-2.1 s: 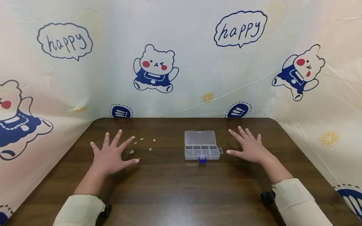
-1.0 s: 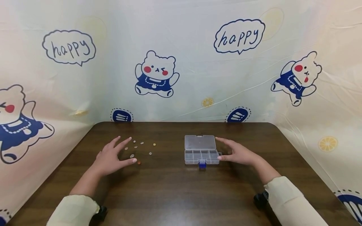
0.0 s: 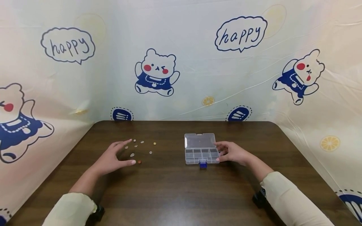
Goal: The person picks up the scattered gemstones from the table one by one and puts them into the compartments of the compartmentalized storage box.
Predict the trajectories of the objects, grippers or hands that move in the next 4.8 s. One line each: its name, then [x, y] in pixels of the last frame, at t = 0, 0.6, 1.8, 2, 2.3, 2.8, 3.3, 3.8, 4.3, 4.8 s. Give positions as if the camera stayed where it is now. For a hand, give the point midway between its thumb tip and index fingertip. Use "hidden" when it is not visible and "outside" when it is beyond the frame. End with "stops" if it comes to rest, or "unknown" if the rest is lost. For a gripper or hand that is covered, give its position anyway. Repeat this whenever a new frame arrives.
large white gemstone: [132, 155] [132, 155] [132, 156] [132, 155] [132, 156] [133, 154] [140, 153] [150, 152] [162, 151] [172, 148]
left hand: [126, 151] [129, 152] [128, 158] [128, 158] [128, 158] [129, 156] [136, 155] [145, 153] [157, 152] [167, 150]

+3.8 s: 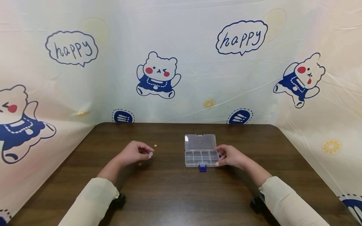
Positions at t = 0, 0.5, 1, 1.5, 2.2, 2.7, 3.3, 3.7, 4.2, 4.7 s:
large white gemstone: [151, 154] [163, 153] [172, 150] [179, 148] [187, 146] [190, 146] [190, 146] [190, 150] [188, 153] hidden
left hand: [146, 155] [158, 154] [168, 152] [175, 149] [183, 146] [185, 146] [185, 147] [185, 150] stops

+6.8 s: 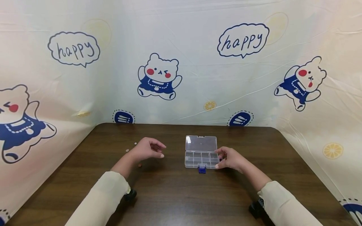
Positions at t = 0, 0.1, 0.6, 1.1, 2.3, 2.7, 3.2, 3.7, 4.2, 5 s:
orange gemstone: [140, 165] [140, 165] [140, 165] hidden [140, 165] [142, 163] [152, 158] [160, 155] [167, 151] [180, 146]
left hand: [159, 152] [156, 152] [147, 155] [140, 161] [136, 167] [138, 164] [147, 159] [155, 155] [162, 152] [176, 147]

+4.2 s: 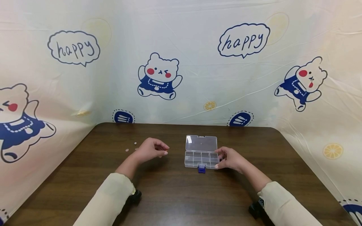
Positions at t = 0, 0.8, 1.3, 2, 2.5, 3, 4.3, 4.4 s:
orange gemstone: [167, 151] [180, 146] [189, 144] [196, 145] [195, 148] [190, 155] hidden hidden
left hand: [162, 152] [176, 147] [185, 146] [193, 147] [190, 150] [185, 157] [182, 158] [181, 157]

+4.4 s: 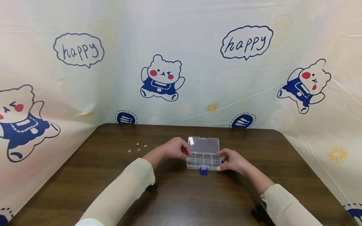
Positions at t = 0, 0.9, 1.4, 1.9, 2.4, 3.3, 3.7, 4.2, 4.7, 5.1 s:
left hand: [183, 158] [174, 155] [164, 154] [154, 154] [142, 150] [133, 149] stops

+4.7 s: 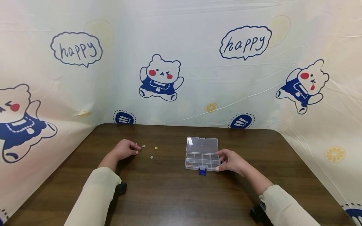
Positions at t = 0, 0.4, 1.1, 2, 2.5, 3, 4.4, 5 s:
small pale gemstone: [139, 151] [139, 150] [140, 148] [147, 145] [156, 147] [164, 148] [192, 151] [197, 152]
left hand: [133, 152] [132, 151] [133, 148] [141, 145] [151, 147] [160, 148] [188, 152] [193, 152]

